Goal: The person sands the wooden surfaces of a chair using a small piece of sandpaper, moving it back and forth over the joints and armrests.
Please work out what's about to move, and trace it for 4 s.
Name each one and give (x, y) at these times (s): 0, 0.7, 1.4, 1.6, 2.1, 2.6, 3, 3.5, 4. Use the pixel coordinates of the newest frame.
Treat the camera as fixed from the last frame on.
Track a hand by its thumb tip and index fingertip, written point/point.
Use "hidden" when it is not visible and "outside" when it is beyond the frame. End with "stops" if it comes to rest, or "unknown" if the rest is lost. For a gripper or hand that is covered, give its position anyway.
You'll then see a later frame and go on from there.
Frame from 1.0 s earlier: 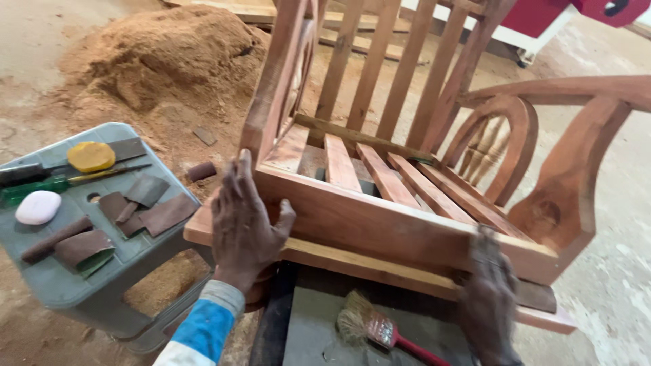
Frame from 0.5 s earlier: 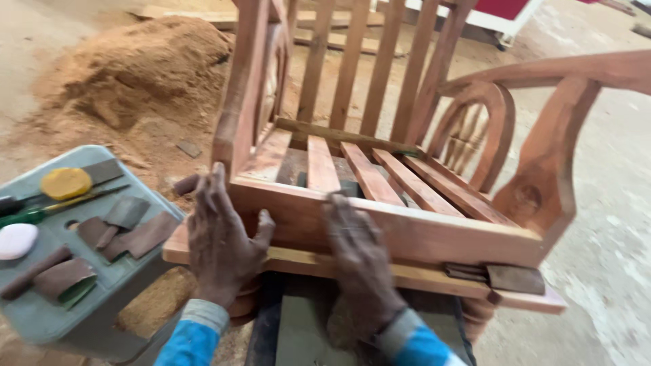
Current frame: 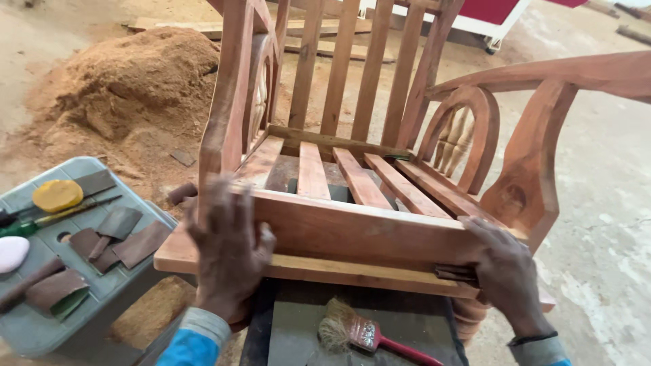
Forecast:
small folded piece of brown sandpaper: (408, 223) (542, 253) (501, 238) (490, 234) (465, 225) (413, 220) (398, 224) (494, 235) (522, 237)
left hand: (267, 227)/(245, 180) (484, 268)/(499, 236) (276, 231)/(261, 186) (281, 230)/(257, 184) (278, 227)/(254, 180) (320, 240)/(301, 191) (319, 244)/(299, 195) stops
right hand: (494, 249)/(480, 217) (541, 252)/(544, 233) (457, 244)/(441, 215) (473, 246)/(462, 213) (454, 256)/(462, 218) (411, 245)/(413, 217) (388, 248)/(395, 222) (476, 246)/(493, 219) (509, 258)/(517, 225)

